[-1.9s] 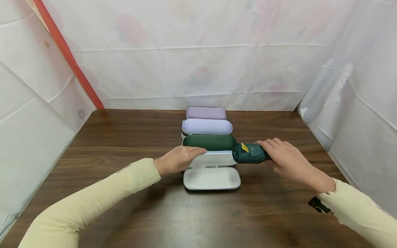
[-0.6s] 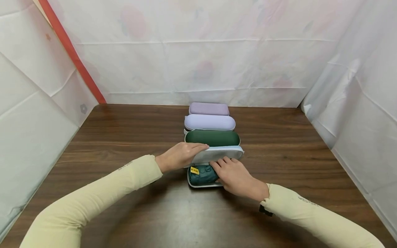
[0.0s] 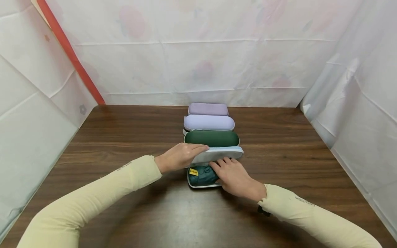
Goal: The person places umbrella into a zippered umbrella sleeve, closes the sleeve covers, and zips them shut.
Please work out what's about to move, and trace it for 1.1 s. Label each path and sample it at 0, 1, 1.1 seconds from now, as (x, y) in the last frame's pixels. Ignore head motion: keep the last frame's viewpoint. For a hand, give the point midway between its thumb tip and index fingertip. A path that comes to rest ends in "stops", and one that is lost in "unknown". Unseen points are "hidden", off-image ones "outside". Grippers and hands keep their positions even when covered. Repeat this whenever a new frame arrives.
right hand: (207, 173) (233, 152) (230, 152)

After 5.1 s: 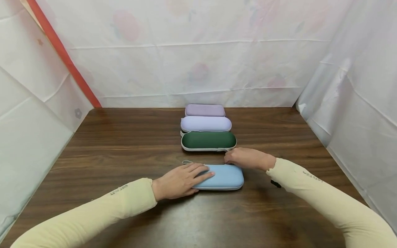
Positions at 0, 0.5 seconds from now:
right hand: (226, 165) (237, 169)

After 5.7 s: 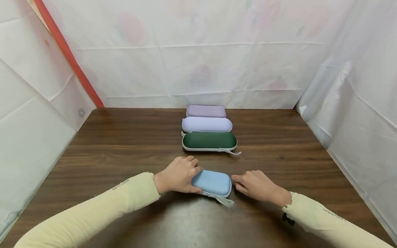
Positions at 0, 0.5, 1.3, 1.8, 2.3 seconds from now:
light blue zippered case: (205, 183) (205, 182) (204, 180) (201, 182) (205, 174)
left hand: (195, 183) (196, 183) (196, 182) (176, 181) (178, 175)
right hand: (233, 186) (234, 193) (223, 202) (222, 184) (223, 174)

